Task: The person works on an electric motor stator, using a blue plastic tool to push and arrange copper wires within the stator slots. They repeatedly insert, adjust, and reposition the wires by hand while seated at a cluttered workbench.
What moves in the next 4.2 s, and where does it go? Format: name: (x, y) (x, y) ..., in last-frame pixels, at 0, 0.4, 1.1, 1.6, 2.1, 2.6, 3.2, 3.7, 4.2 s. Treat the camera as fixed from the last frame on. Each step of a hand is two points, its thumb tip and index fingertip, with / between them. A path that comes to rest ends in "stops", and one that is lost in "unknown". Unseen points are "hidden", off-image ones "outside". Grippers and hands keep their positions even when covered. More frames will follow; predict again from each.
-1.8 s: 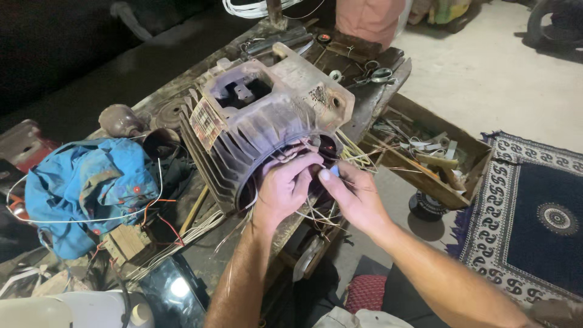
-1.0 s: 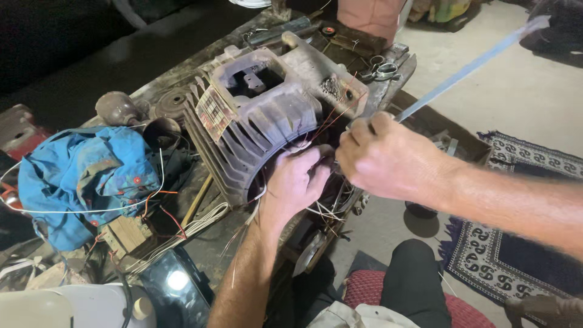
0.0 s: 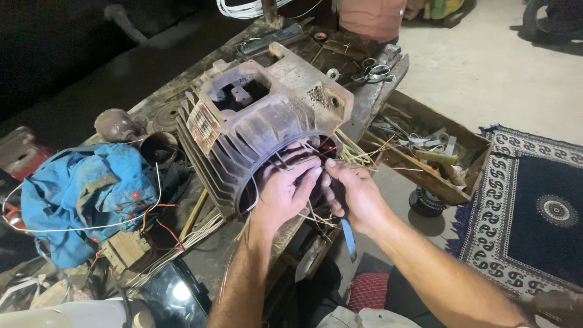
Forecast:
blue flat blade tool: (347, 232) (434, 195) (451, 198) (354, 138) (494, 129) (526, 136) (511, 127) (490, 124) (457, 130)
copper wire leads: (325, 164) (355, 156) (343, 150) (343, 144) (344, 144) (358, 142) (354, 143) (347, 146) (367, 143)
left hand: (316, 171)/(317, 160) (327, 161)/(327, 152) (336, 153)/(333, 141) (335, 150)/(333, 141) (337, 149)/(332, 141) (338, 148)/(335, 138) (338, 150)/(336, 139) stops
right hand: (333, 167)/(330, 185) (424, 180)/(412, 173) (368, 147)/(370, 143) (357, 142)/(342, 130) (364, 140)/(359, 132) (389, 138)/(386, 136) (374, 146)/(373, 146) (350, 146)/(358, 134) (398, 124)/(393, 119)

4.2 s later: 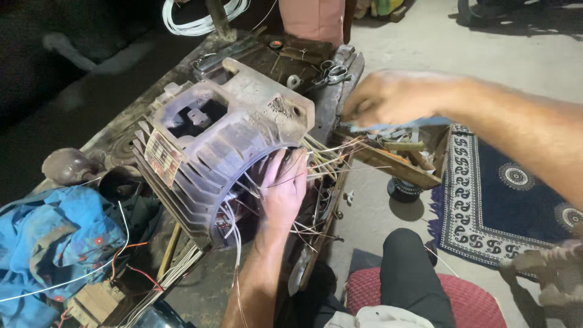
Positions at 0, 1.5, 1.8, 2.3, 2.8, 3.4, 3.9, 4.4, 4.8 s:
blue flat blade tool: (417, 122) (509, 108) (436, 144) (547, 106) (533, 77) (481, 81) (438, 103) (420, 117) (404, 131)
copper wire leads: (332, 149) (315, 134) (313, 140) (314, 134) (326, 140) (324, 146) (311, 157) (309, 131) (303, 124)
left hand: (305, 161)/(303, 152) (294, 159)/(289, 153) (293, 160)/(288, 151) (296, 156)/(291, 148) (299, 160)/(296, 154) (299, 160)/(298, 152) (297, 162)/(297, 154) (292, 161)/(288, 155) (284, 165)/(287, 153)
right hand: (361, 124)/(355, 119) (362, 96)/(350, 85) (317, 159)/(308, 146) (358, 109)/(340, 96) (384, 104)/(383, 104) (352, 133)/(348, 134) (324, 146)/(323, 150) (370, 100)/(354, 71) (308, 163)/(290, 146)

